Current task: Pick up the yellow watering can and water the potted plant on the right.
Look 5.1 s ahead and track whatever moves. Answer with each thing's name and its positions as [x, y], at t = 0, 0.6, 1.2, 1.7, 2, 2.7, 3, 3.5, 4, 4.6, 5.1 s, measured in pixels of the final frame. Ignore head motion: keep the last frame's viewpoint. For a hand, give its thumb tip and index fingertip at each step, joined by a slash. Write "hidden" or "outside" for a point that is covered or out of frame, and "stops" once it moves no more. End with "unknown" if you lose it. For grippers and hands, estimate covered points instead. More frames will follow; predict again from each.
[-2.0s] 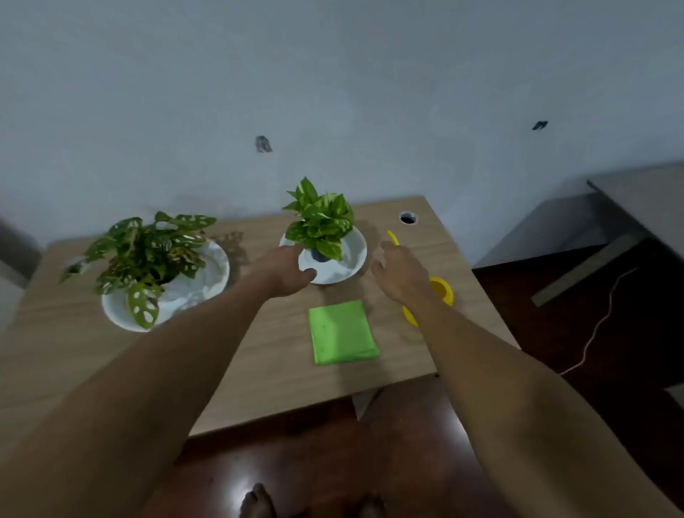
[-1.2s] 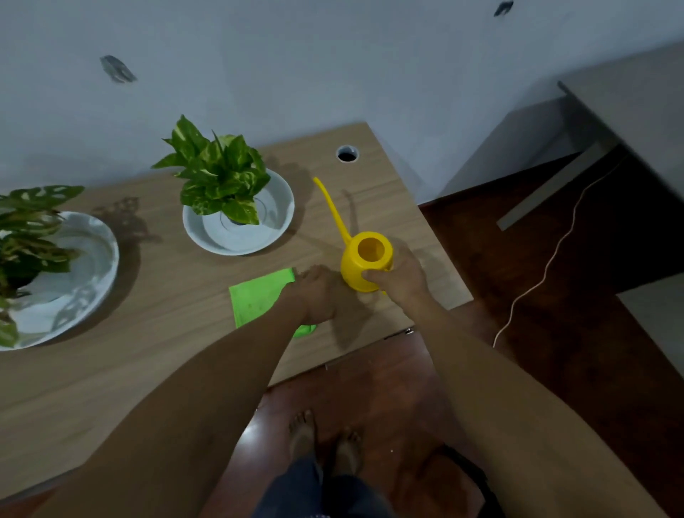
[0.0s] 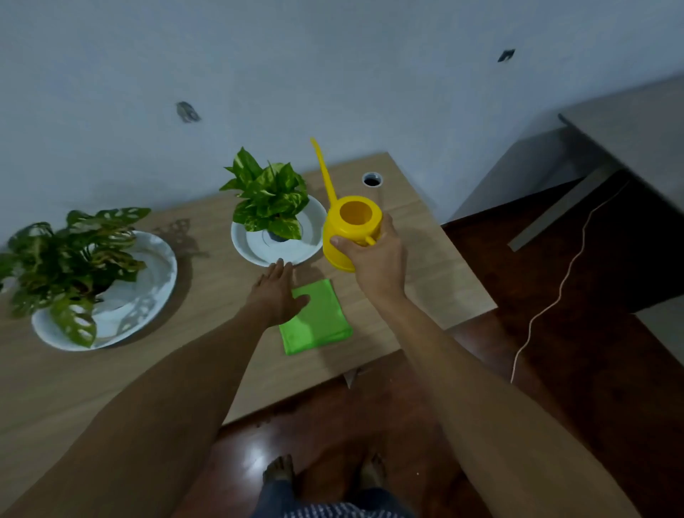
yellow watering can: [349, 229] [195, 266] [163, 271] [154, 268] [148, 272] [143, 265] [157, 266] [159, 276] [139, 269] [155, 279] [130, 281]
left hand: [307, 296]/[286, 260] [240, 320]/[231, 280] [248, 343]/[239, 308] [241, 346]/[237, 308] [246, 344]/[239, 306] [243, 343]/[239, 308] [245, 343]/[239, 307] [244, 346]/[239, 309] [239, 345]/[237, 310] [239, 347]/[238, 309] [246, 347]/[238, 308]
right hand: [333, 240]/[364, 220] [221, 257]/[274, 238] [212, 248]/[261, 240] [211, 239]/[263, 238] [209, 240]/[260, 239] [203, 234]/[253, 234] [216, 235]/[263, 240] [216, 244]/[266, 244] [204, 237]/[252, 238] [222, 241]/[269, 249] [199, 242]/[250, 239]

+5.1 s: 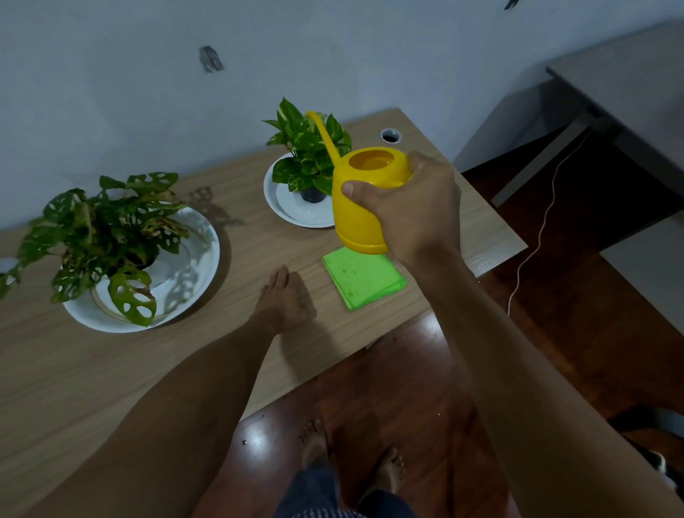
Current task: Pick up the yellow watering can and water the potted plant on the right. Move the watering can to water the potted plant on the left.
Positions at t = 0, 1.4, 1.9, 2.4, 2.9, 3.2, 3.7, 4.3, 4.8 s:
yellow watering can: [366, 197] [366, 207] [387, 204] [371, 205] [234, 252] [175, 288] [147, 301] [162, 308] [132, 307]
left hand: [312, 307]/[292, 272] [309, 304]/[293, 271] [310, 305]/[293, 270] [295, 308]/[274, 284] [213, 367]/[175, 341] [197, 383]/[161, 362] stops
right hand: [342, 177]/[381, 174] [344, 188]/[380, 181] [364, 183]/[404, 184] [350, 192]/[383, 176] [202, 249]/[236, 212] [136, 291]/[173, 245] [94, 303]/[145, 255] [105, 308]/[159, 253] [75, 306]/[127, 254]

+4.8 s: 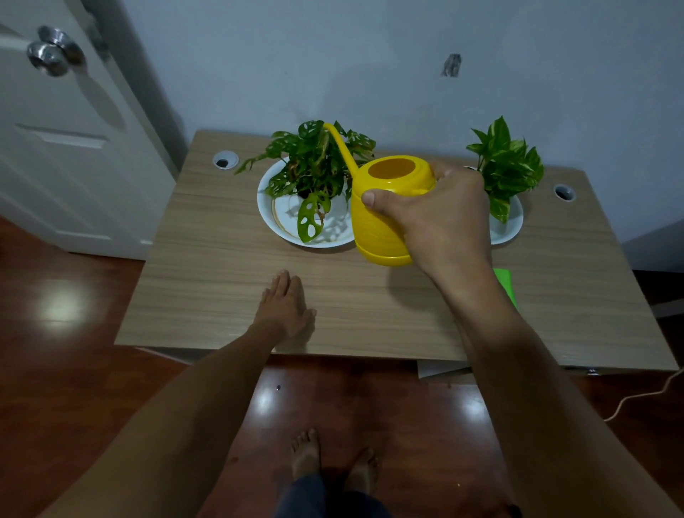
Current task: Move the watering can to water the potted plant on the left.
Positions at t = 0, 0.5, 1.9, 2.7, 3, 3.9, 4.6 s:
yellow watering can: [387, 206] [385, 205] [387, 219] [388, 194] [385, 207] [399, 219] [449, 228]
left hand: [314, 308]/[293, 274] [314, 307]/[293, 274] [314, 308]/[293, 274] [314, 308]/[293, 274] [314, 308]/[293, 275] [314, 309]/[295, 277] [369, 295]/[358, 256]
right hand: [366, 184]/[401, 169] [364, 184]/[399, 167] [367, 197]/[399, 179] [365, 171]/[406, 171] [366, 184]/[398, 171] [383, 201]/[419, 197] [455, 232]/[478, 213]

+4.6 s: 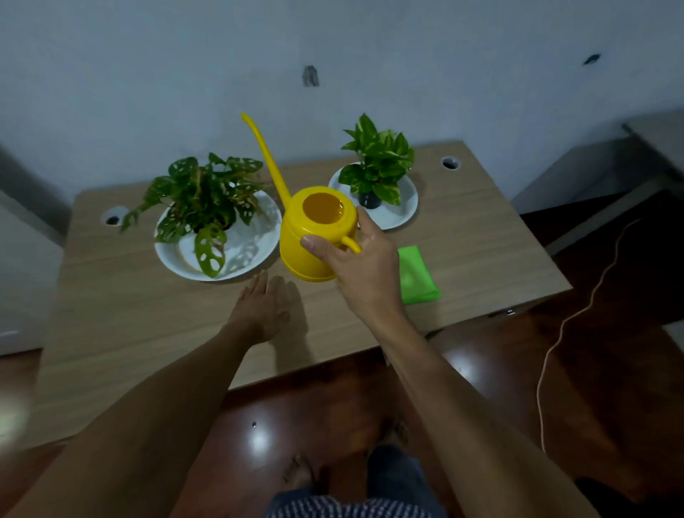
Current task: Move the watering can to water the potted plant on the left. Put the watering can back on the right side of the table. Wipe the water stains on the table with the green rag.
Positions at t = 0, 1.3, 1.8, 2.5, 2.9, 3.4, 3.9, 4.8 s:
yellow watering can: [316, 231] [493, 246] [488, 250] stops
green rag: [414, 276] [414, 276] [414, 276] [411, 271] [404, 278] [362, 264] [331, 261] [306, 198]
left hand: [288, 309]/[271, 274] [456, 283]/[442, 248] [459, 282]/[443, 248] [391, 265]/[385, 249] [381, 272]/[377, 258] [331, 252]/[332, 253] [300, 261]/[296, 270] [297, 293]/[280, 270]
right hand: [307, 236]/[332, 212] [502, 246]/[521, 231] [494, 251]/[514, 237] [434, 255]/[429, 240] [419, 261]/[413, 253] [375, 243]/[376, 237] [356, 259]/[355, 244] [287, 208]/[299, 190]

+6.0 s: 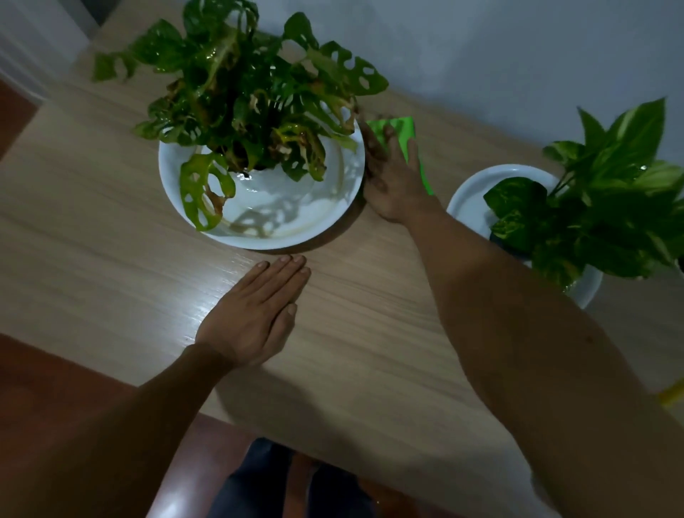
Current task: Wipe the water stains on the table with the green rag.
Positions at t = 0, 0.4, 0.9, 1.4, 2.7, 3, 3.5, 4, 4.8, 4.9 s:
green rag: [395, 153] [383, 243] [344, 290] [159, 258] [134, 220] [151, 99] [114, 219] [245, 300] [462, 382] [484, 403]
left hand: [289, 304]/[302, 267] [291, 306]/[303, 269] [153, 281]/[145, 238] [47, 244]/[38, 205] [42, 235]/[42, 198] [43, 236]/[42, 196] [36, 236]/[28, 197] [140, 293]/[137, 247] [351, 362]/[356, 313] [359, 370]/[364, 320]
right hand: [356, 174]/[351, 139] [349, 247]/[354, 217] [313, 284]/[328, 251] [118, 259]/[137, 221] [97, 224]/[115, 189] [125, 99]/[148, 76] [79, 239]/[81, 204] [216, 311]/[214, 272] [430, 375]/[447, 339] [453, 397]/[468, 360]

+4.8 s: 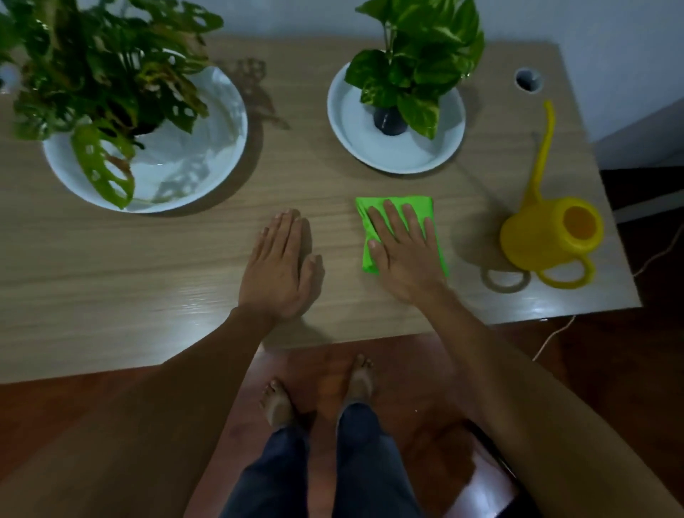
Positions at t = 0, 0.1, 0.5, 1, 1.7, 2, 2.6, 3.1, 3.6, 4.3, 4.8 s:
green rag: [401, 234] [423, 241] [404, 290] [443, 222] [493, 107] [479, 108] [443, 209] [333, 198] [298, 114] [313, 70] [270, 77]
left hand: [307, 255]/[294, 220] [316, 259]/[304, 223] [318, 266]/[307, 229] [372, 236]/[362, 199] [389, 217]/[374, 186] [390, 215]/[375, 184] [363, 219]/[353, 186] [268, 228]/[258, 195] [265, 230]/[249, 196] stops
right hand: [375, 241]/[376, 210] [400, 248]/[400, 219] [381, 297]/[382, 263] [419, 213]/[432, 188] [466, 105]/[479, 85] [443, 121]/[454, 89] [419, 198]/[432, 178] [306, 195]/[314, 168] [272, 114]/[278, 86] [289, 66]/[306, 46] [246, 90]/[235, 71]

